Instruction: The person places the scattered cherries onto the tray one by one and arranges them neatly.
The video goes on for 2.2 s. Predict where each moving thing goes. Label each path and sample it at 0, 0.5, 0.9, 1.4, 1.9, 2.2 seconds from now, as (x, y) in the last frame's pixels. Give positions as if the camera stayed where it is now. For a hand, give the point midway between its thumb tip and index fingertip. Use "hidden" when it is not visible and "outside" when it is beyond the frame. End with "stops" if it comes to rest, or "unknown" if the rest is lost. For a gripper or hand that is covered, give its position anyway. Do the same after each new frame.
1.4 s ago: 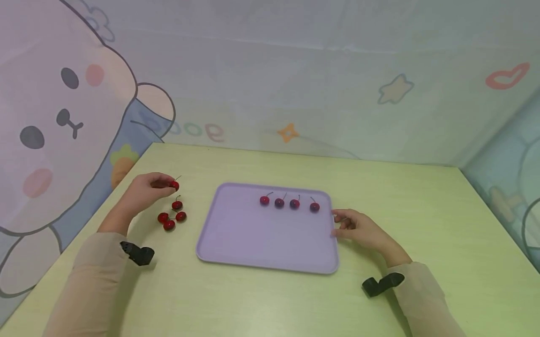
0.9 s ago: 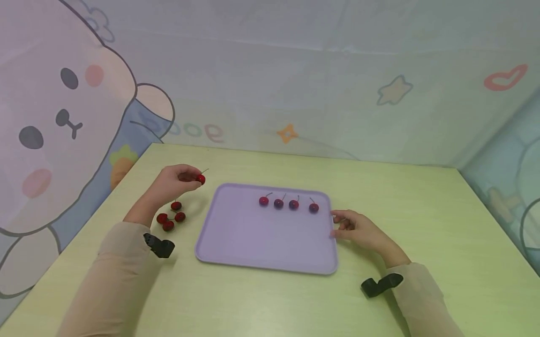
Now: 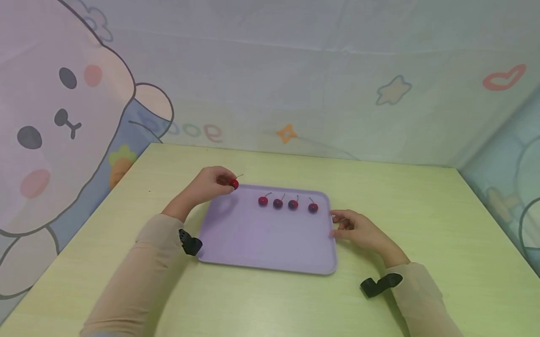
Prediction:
red cherry: (234, 184) (244, 191) (249, 196) (252, 198) (254, 199) hidden
left hand: (235, 184) (245, 191) (249, 196) stops

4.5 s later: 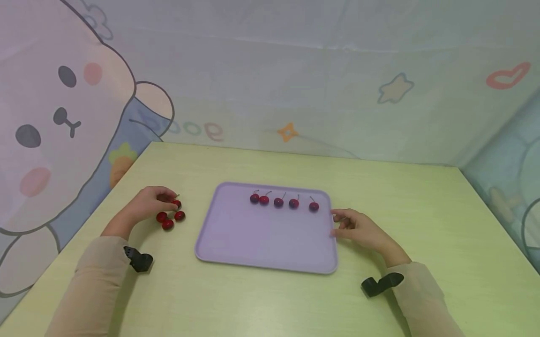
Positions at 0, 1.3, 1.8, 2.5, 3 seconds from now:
red cherry: (176, 204) (191, 182) (216, 178) (239, 189) hidden
left hand: (182, 201) (196, 183) (219, 179) (240, 188) unknown

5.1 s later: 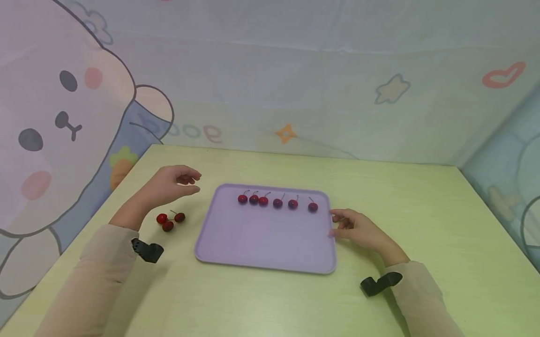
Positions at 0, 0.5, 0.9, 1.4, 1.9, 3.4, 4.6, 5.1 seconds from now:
red cherry: (161, 218) (161, 218) (161, 218) (161, 217) (162, 217) (175, 190) (223, 192) (224, 196)
left hand: (203, 183) (181, 196) (172, 207) (170, 215) (169, 216) (181, 191) (226, 192) (227, 195)

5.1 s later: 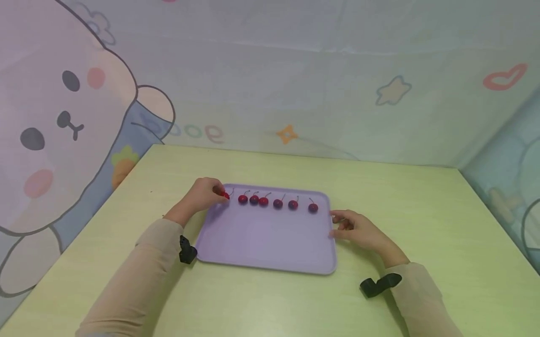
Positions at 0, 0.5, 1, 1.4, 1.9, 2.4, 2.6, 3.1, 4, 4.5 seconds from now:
red cherry: (180, 216) (180, 216) (180, 216) (180, 216) (180, 216) (180, 216) (182, 216) (182, 213) (232, 198) (268, 213)
left hand: (227, 196) (227, 197) (227, 198) (222, 190) (197, 188) (188, 207) (188, 210) (190, 212) (235, 198) (268, 212)

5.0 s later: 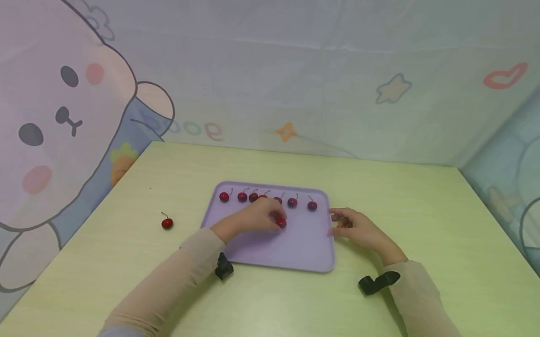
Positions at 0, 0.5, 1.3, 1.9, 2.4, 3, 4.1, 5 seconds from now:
red cherry: (167, 223) (167, 223) (167, 223) (167, 223) (167, 223) (167, 222) (190, 202) (234, 201)
left hand: (280, 222) (282, 227) (277, 220) (217, 199) (180, 208) (175, 219) (197, 203) (236, 201)

